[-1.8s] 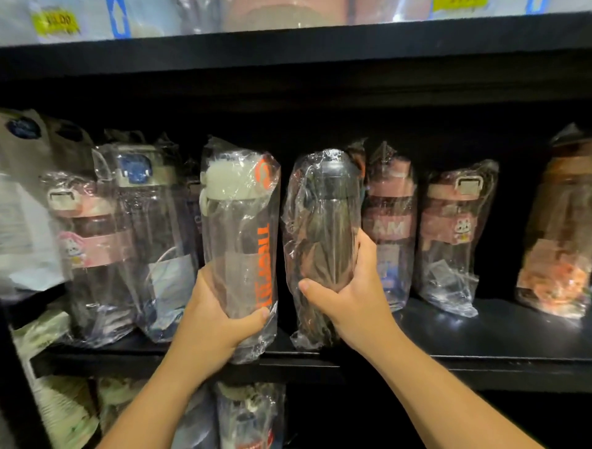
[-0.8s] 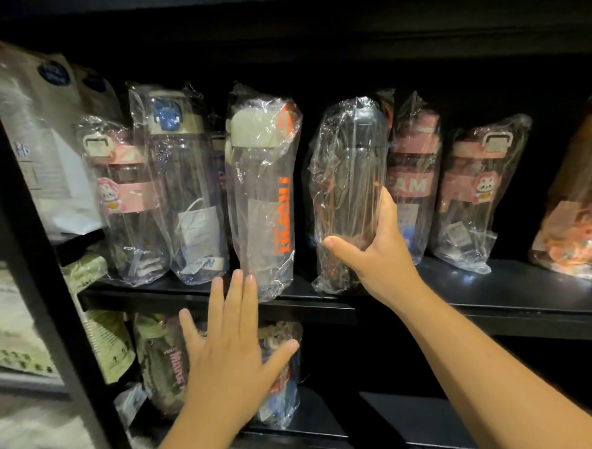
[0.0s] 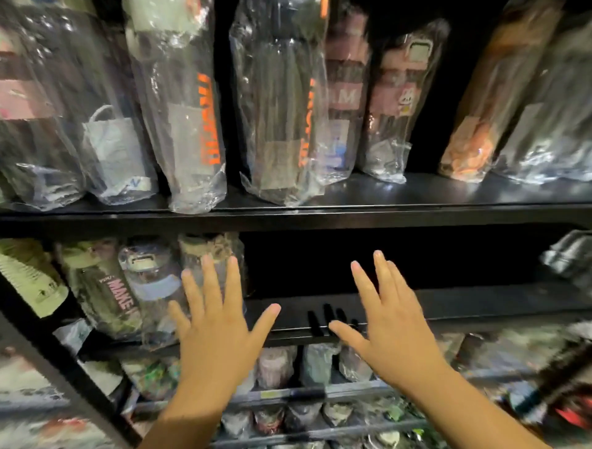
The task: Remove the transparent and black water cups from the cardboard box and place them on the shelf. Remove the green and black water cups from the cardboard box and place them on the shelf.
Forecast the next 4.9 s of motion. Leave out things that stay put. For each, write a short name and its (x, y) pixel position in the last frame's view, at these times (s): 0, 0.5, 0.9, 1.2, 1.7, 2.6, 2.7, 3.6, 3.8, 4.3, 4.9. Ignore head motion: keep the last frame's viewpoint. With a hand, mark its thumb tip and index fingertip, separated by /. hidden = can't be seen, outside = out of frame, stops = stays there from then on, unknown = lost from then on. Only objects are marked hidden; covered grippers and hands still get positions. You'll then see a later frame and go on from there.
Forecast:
left hand: (275, 307)/(233, 265) outside/(509, 437) outside unknown
right hand: (335, 315)/(359, 270) outside unknown

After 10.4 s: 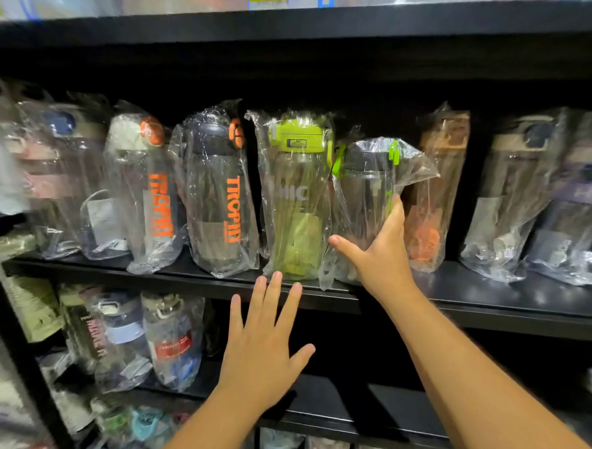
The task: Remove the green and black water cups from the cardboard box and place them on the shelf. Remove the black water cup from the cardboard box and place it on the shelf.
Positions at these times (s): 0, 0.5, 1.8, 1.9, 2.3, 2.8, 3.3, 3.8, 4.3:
right hand: (331, 236)/(395, 192) (345, 344)/(392, 291) unknown

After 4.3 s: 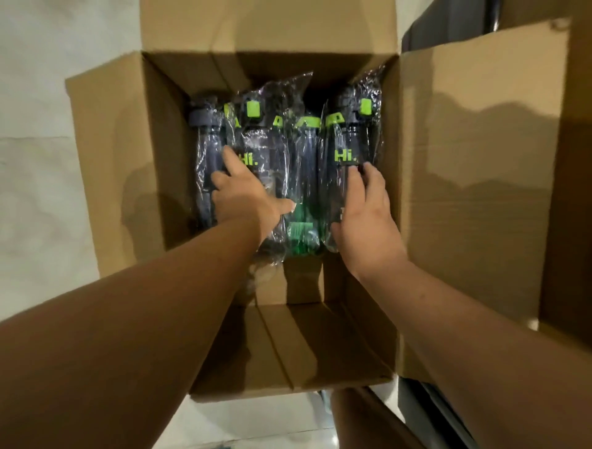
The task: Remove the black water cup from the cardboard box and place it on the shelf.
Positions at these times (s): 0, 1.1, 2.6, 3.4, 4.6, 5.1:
black Hi bottle with green accents: (259, 178) (219, 221) hidden hidden hidden hidden
black Hi bottle with green accents: (350, 167) (336, 175) hidden hidden hidden hidden
left hand: (293, 202)/(224, 148) (239, 258)/(213, 195) unknown
right hand: (345, 224)/(359, 161) (292, 200)/(367, 154) unknown

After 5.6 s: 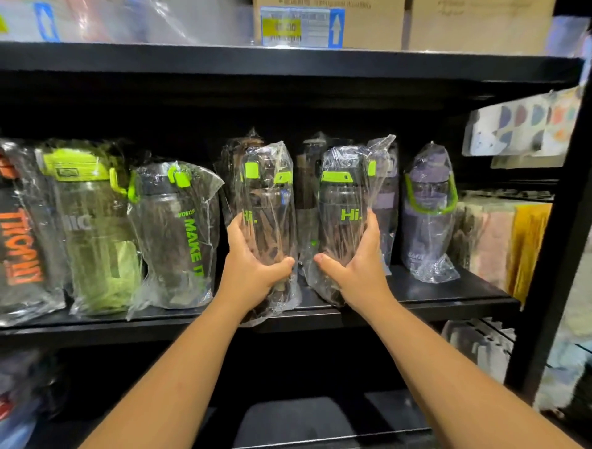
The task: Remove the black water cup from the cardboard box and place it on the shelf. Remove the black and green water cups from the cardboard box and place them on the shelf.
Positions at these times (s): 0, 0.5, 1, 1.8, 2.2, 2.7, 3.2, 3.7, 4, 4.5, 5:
black Hi bottle with green accents: (343, 224) (345, 224) (346, 223) (346, 218) (337, 240) stops
left hand: (295, 259)/(245, 211) (297, 268)/(246, 231) (300, 308)/(236, 251) (274, 394)/(239, 324) outside/(270, 441) outside unknown
right hand: (314, 255)/(366, 207) (315, 258)/(367, 207) (317, 260)/(368, 208) (317, 281)/(383, 235) outside unknown

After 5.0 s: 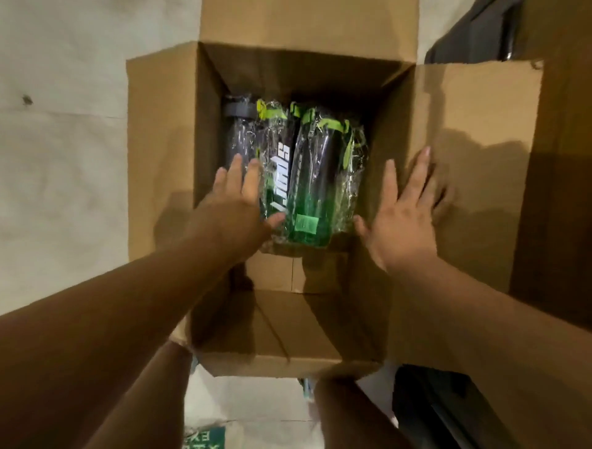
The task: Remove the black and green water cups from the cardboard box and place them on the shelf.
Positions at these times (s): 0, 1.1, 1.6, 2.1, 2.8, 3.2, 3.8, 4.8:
grey bottle with lime CHEER lettering: (242, 157) (231, 170) (186, 220) hidden hidden hidden hidden hidden
left hand: (282, 214)/(251, 154) (256, 215)/(213, 135) (213, 278)/(172, 191) unknown
right hand: (358, 210)/(398, 155) (316, 203)/(338, 148) (276, 201)/(333, 162) unknown

